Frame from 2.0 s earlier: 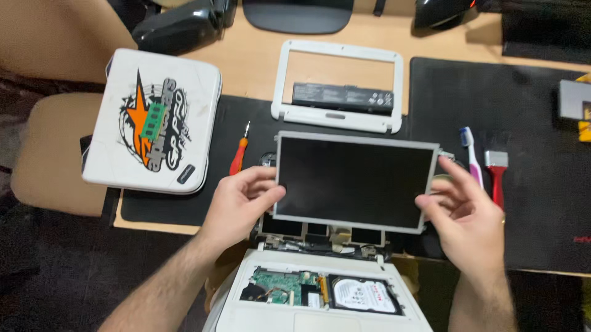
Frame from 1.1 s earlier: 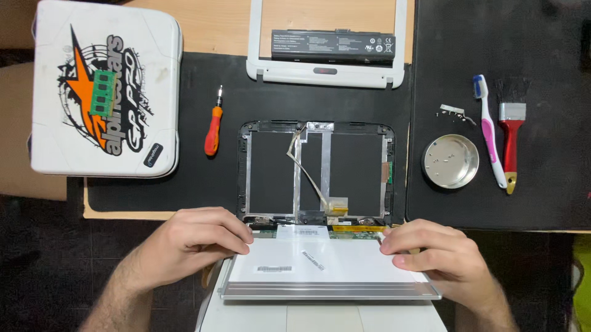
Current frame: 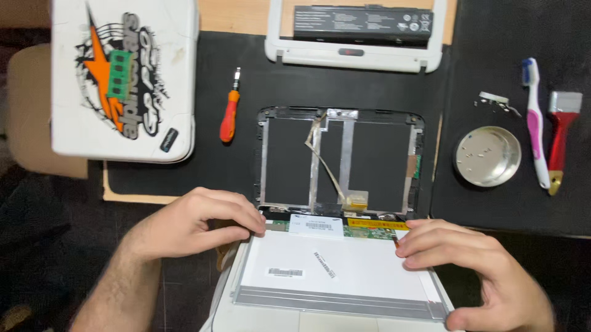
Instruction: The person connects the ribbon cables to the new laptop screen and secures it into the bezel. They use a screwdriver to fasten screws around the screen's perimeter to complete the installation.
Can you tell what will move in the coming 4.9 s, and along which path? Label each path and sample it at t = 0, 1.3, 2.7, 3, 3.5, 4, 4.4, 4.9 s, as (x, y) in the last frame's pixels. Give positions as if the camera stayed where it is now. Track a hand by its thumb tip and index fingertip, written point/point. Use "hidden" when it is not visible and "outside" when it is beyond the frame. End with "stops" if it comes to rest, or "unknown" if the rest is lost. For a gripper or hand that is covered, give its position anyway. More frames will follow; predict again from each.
laptop LCD screen panel: (334, 266) (335, 261) (338, 215) (340, 213) (344, 214) (341, 214) (343, 224) (339, 221)
white opened laptop with black lid: (334, 212) (330, 209) (340, 156) stops
gray display ribbon cable: (328, 172) (328, 172) (328, 172) (332, 119) (335, 120) (342, 122) (343, 121) (352, 121)
left hand: (251, 235)/(263, 234) (249, 222)/(252, 221) (341, 182)/(344, 162) (339, 162)/(368, 139) (357, 172)/(360, 167) (339, 187)/(329, 159) (357, 244)/(337, 172) (334, 294)/(331, 180)
right hand: (450, 325)/(404, 271) (423, 248)/(411, 213) (432, 216)/(425, 209) (435, 227)/(418, 218) (409, 204)/(412, 194) (377, 164)/(380, 160) (374, 176)/(379, 173) (372, 185)/(379, 185)

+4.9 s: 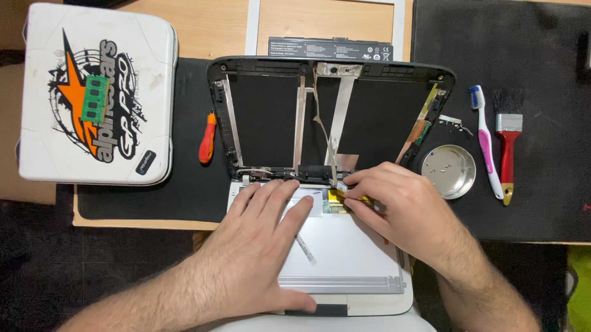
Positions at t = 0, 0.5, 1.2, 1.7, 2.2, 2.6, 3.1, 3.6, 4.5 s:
gray display ribbon cable: (326, 143) (321, 150) (321, 150) (319, 150) (314, 149) (309, 154) (309, 155) (311, 151) (313, 149)
left hand: (315, 311)/(308, 199) (312, 304)/(307, 202) (314, 188)/(304, 184) (314, 181)/(302, 182) (314, 177)/(298, 179) (310, 172)/(297, 173) stops
right hand: (347, 203)/(353, 202) (353, 195)/(356, 195) (350, 190)/(351, 189) (344, 189)/(348, 189) (344, 183)/(347, 184) (344, 180)/(340, 172) (343, 180)/(339, 174) (345, 178)/(338, 174) (340, 179)/(335, 173)

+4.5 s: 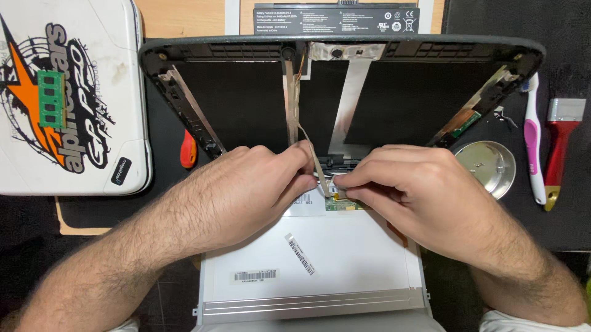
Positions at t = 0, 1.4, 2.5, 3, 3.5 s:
laptop LCD screen panel: (311, 251) (312, 251) (316, 252) (363, 254) (348, 259)
gray display ribbon cable: (312, 153) (311, 154) (317, 141) (317, 141) (313, 126)
left hand: (312, 180)/(297, 178) (311, 177)/(307, 178) (305, 190)/(296, 193) (334, 214)/(315, 213) (329, 178)/(337, 178)
right hand: (345, 195)/(339, 186) (343, 190)/(342, 191) (487, 272)/(424, 258) (380, 295)/(394, 259) (360, 310)/(338, 298)

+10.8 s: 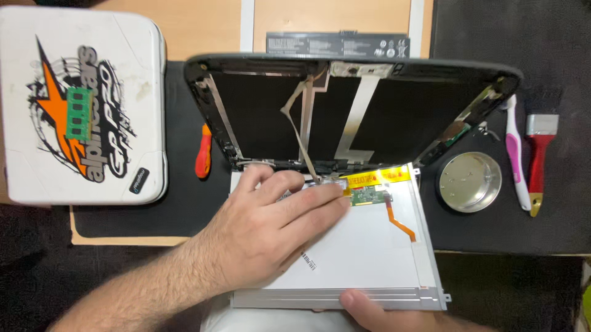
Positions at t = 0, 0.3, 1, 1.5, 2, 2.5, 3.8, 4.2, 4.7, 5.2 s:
laptop LCD screen panel: hidden (334, 240) (337, 220) (342, 143) (341, 138) (343, 128) (320, 186) (317, 212) (316, 204) (316, 206)
white opened laptop with black lid: (328, 168) (328, 168) (328, 168) (328, 168) (328, 168) (328, 168) (316, 252) (317, 271) (317, 263) (317, 262)
gray display ribbon cable: (303, 148) (308, 163) (308, 163) (308, 163) (308, 163) hidden hidden hidden hidden hidden
left hand: (319, 223)/(344, 201) (238, 252)/(266, 231) (202, 218)/(220, 212) (227, 156)/(221, 148) (226, 146)/(216, 138) (226, 136)/(215, 129) (233, 223)/(245, 206) (232, 256)/(229, 208) (235, 247)/(228, 198) (236, 245)/(231, 191)

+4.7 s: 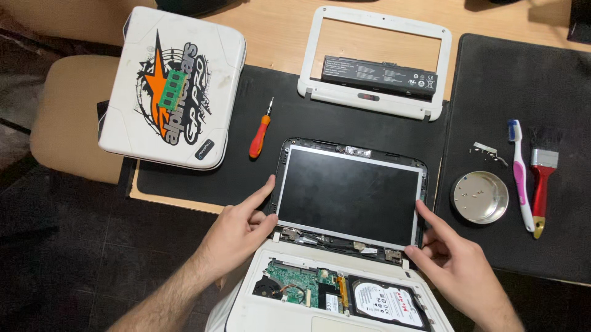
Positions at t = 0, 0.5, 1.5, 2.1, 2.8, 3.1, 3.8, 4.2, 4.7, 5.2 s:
laptop LCD screen panel: (348, 197) (352, 194) (351, 192) (352, 191) (350, 189) (357, 188) (357, 198) stops
red and orange screwdriver: (260, 133) (260, 133) (260, 133) (260, 133) (260, 133) (260, 133) (264, 129) (264, 132) (234, 135) (313, 164)
round metal dish of screws: (480, 197) (480, 197) (480, 197) (480, 197) (480, 197) (480, 197) (489, 198) (416, 157) (271, 111) (281, 108)
left hand: (274, 218)/(275, 177) (277, 215)/(279, 170) (293, 187)/(292, 151) (279, 199)/(291, 165) (280, 208)/(296, 153) (283, 209)/(301, 141) (268, 139)/(255, 125) (263, 136)/(259, 134) (232, 135)/(231, 134) (314, 164)/(308, 161)
right hand: (409, 252)/(417, 201) (373, 233)/(378, 177) (359, 232)/(359, 172) (365, 230)/(360, 175) (400, 240)/(387, 176) (406, 235)/(381, 173) (457, 213)/(484, 185) (393, 182)/(410, 145) (264, 136)/(271, 106) (328, 132)/(326, 144)

